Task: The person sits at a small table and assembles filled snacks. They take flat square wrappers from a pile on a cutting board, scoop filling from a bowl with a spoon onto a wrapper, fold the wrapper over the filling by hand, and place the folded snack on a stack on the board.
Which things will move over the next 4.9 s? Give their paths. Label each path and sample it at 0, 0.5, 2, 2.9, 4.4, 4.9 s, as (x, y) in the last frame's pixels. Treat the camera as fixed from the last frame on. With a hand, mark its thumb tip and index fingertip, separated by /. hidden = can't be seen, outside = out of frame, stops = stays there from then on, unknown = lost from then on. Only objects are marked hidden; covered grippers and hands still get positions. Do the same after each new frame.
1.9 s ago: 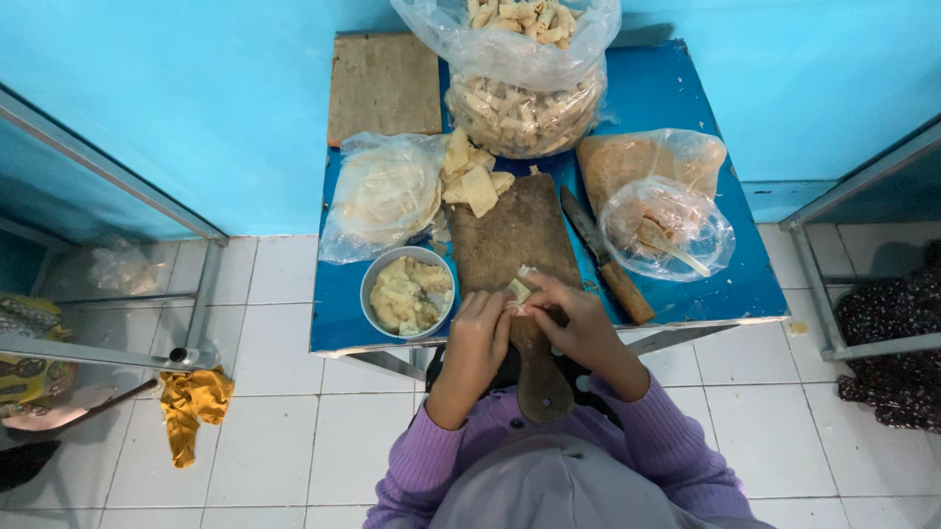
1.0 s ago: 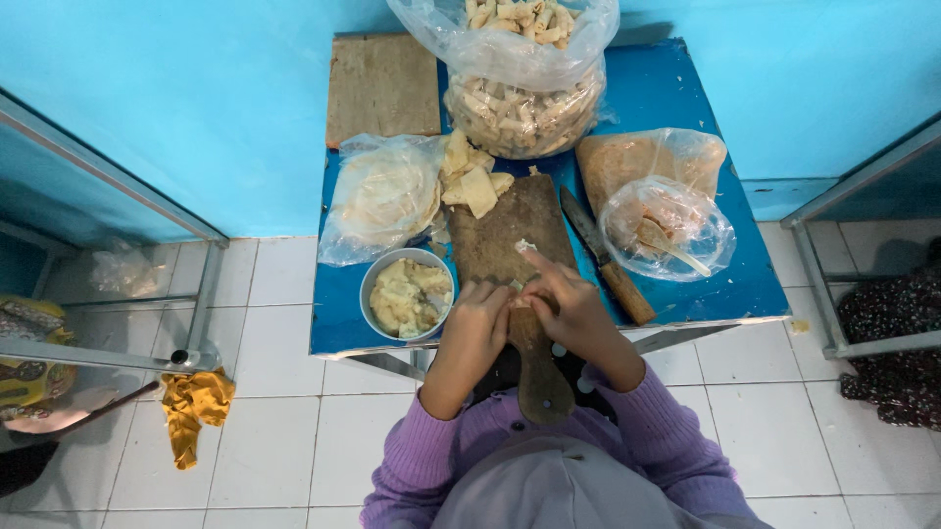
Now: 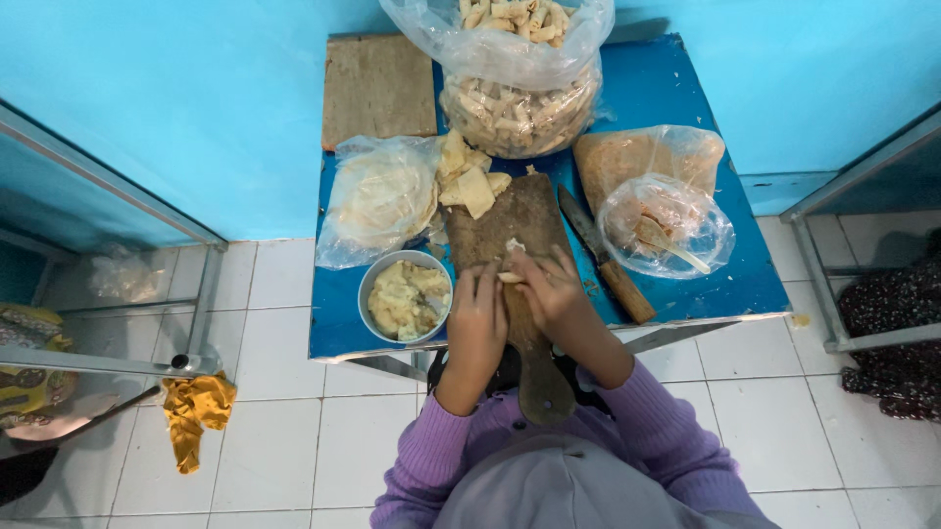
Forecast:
small rolled snack: (510, 276) (555, 291) hidden hidden hidden hidden
stack of pale yellow wrappers: (470, 191) (470, 191) (495, 292) (491, 298) (490, 313) (491, 310)
left hand: (497, 285)/(495, 259) (529, 304)/(506, 262) (479, 303)/(495, 284) (500, 319)/(492, 294) (497, 324)/(489, 305) (482, 325)/(488, 303)
right hand: (522, 287)/(514, 248) (554, 296)/(532, 235) (530, 292)/(521, 250) (525, 315)/(529, 281) (524, 242)/(520, 218) (528, 346)/(528, 301)

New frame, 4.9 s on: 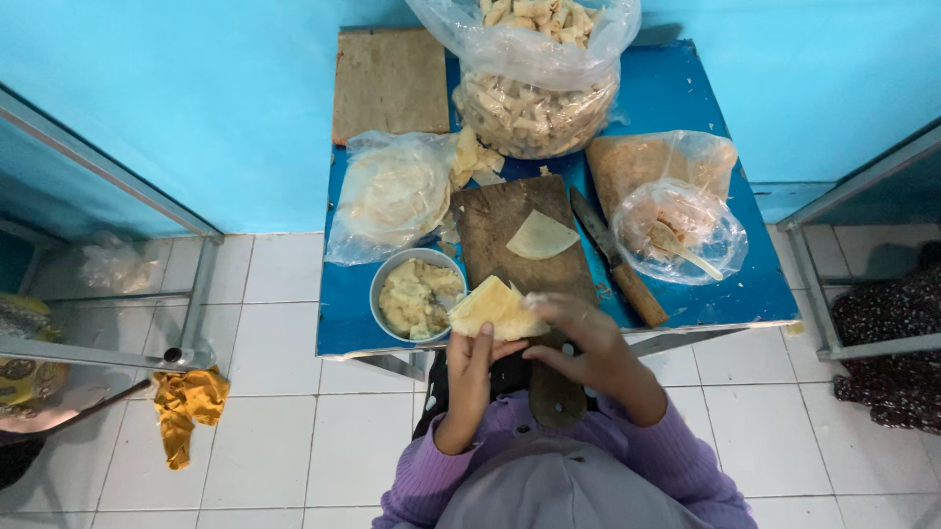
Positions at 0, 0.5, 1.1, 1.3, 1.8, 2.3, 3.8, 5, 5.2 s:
single thin wrapper: hidden (546, 290) (544, 241) (544, 241) (544, 245) (544, 245) hidden hidden hidden
single thin wrapper: hidden hidden hidden hidden hidden hidden hidden (584, 255) (557, 263)
right hand: (533, 347)/(535, 303) (560, 282)/(561, 246) (551, 254)/(543, 230) (545, 264)/(544, 235) (516, 335)/(514, 307) (514, 347)/(519, 307) (548, 273)/(552, 260) (602, 253)/(615, 231) (569, 265)/(567, 257)

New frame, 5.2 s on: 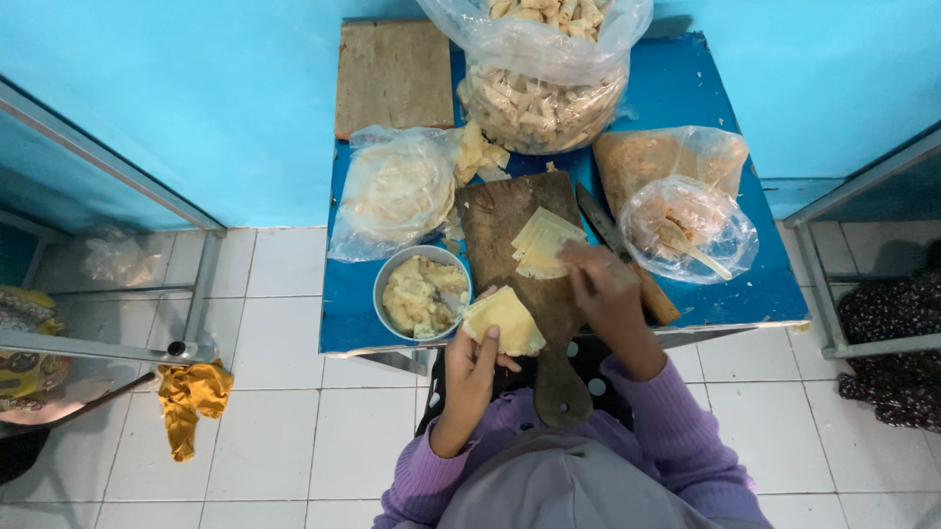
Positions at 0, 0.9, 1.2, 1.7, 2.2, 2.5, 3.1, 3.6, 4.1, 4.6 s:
single thin wrapper: hidden hidden hidden hidden (592, 233) (558, 272) (558, 277) hidden hidden hidden
single thin wrapper: hidden hidden hidden hidden hidden hidden hidden (548, 315) (550, 285) (548, 290)
left hand: (494, 327)/(492, 292) (495, 337)/(494, 295) (513, 339)/(505, 295) (508, 338)/(506, 295) (477, 329)/(486, 293) (477, 329)/(485, 293) (494, 335)/(504, 295) (510, 341)/(504, 296) (498, 336)/(493, 293) (495, 333)/(490, 290)
right hand: (574, 262)/(572, 254) (524, 343)/(526, 313) (536, 335)/(536, 295) (538, 338)/(535, 295) (598, 258)/(608, 244) (562, 294)/(561, 280) (520, 354)/(526, 327) (571, 306)/(572, 279) (575, 283)/(574, 270) (576, 319)/(552, 293)

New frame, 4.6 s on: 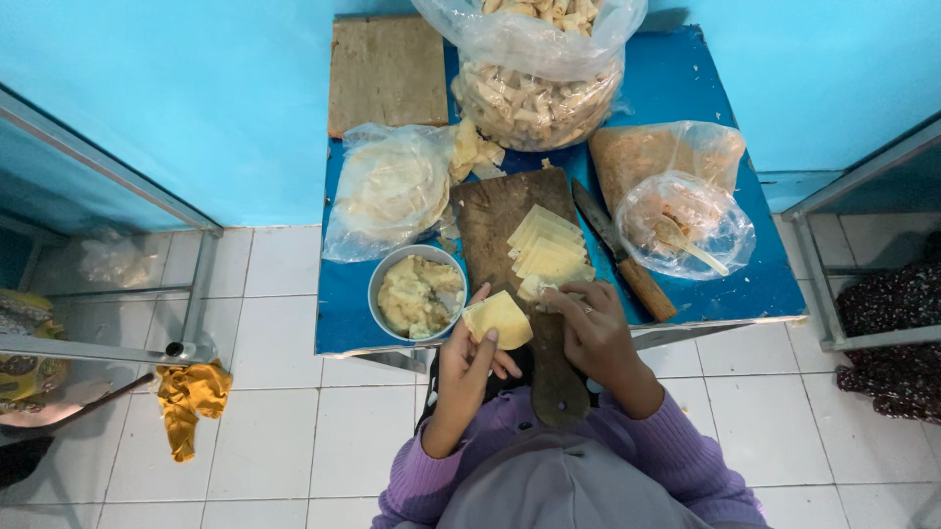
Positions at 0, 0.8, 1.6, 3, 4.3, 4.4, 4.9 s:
stack of pale yellow wrappers: (497, 320) (498, 320) (508, 317) (511, 307) (494, 207) stops
round bowl of pale paste: (418, 292) (418, 292) (418, 292) (418, 292) (436, 288) stops
left hand: (492, 331)/(487, 288) (490, 331)/(487, 288) (510, 343)/(498, 293) (499, 336)/(482, 285) (465, 317)/(406, 277) (465, 315)/(404, 276) (468, 324)/(410, 279)
right hand: (574, 316)/(550, 290) (580, 278)/(579, 238) (525, 339)/(531, 313) (530, 303)/(538, 249) (483, 292)/(446, 268) (483, 293)/(449, 270) (492, 303)/(466, 292)

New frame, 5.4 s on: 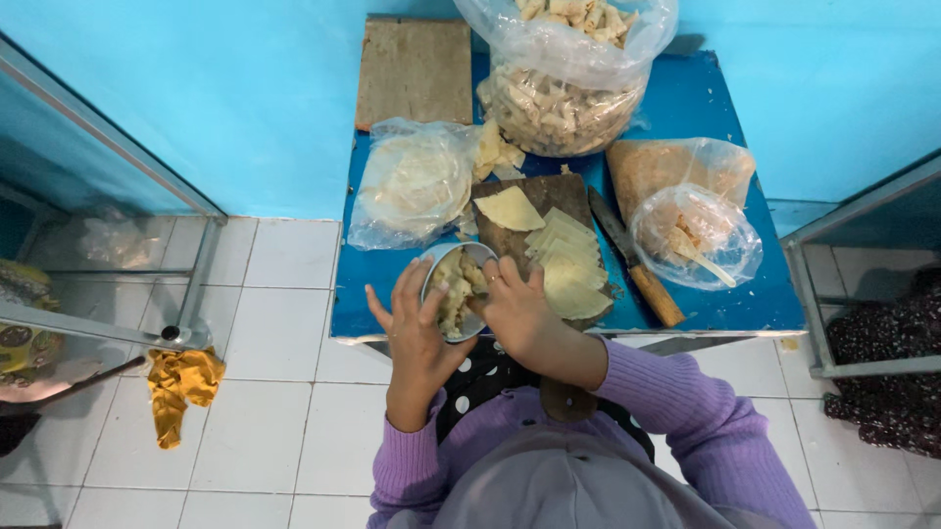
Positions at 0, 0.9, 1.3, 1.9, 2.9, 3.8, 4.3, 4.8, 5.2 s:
round bowl of pale paste: (457, 291) (461, 291) (462, 293) (457, 291) (460, 291) (458, 291) (460, 291) (449, 286) (429, 284)
left hand: (481, 330)/(446, 283) (482, 329)/(449, 286) (482, 332)/(453, 286) (481, 327)/(441, 282) (482, 331)/(447, 282) (480, 332)/(441, 281) (482, 332)/(446, 283) (478, 323)/(419, 273) (494, 329)/(463, 294)
right hand: (488, 319)/(471, 299) (530, 321)/(496, 312) (509, 333)/(479, 313) (528, 342)/(485, 319) (523, 333)/(483, 310) (523, 331)/(493, 321) (515, 339)/(484, 312) (525, 337)/(497, 322) (598, 295)/(575, 275)

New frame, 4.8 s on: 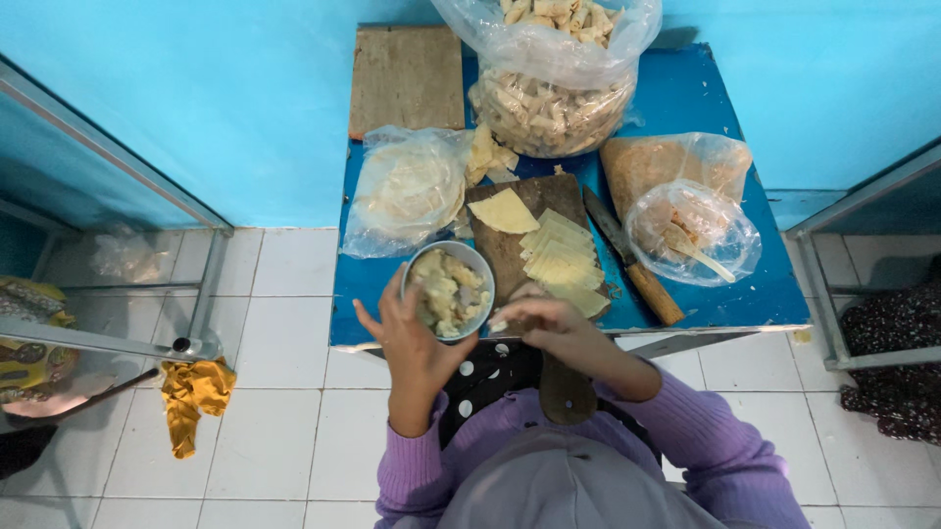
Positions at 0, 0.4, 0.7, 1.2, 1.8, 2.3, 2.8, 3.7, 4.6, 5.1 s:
round bowl of pale paste: (448, 291) (429, 289) stops
left hand: (480, 326)/(417, 279) (495, 332)/(462, 298) (545, 331)/(548, 295) (551, 331)/(549, 297) (546, 326)/(548, 300) (546, 317)/(545, 303) (546, 314)/(544, 302) (547, 316)/(545, 304) (544, 325)/(547, 296) (549, 316)/(538, 266)
right hand: (527, 339)/(498, 325) (600, 294)/(575, 275) (586, 304)/(554, 278) (595, 290)/(568, 269) (589, 282)/(551, 271) (581, 254)/(535, 245) (577, 242)/(537, 218) (585, 239)/(538, 221) (495, 297)/(474, 249) (477, 318)/(479, 313)

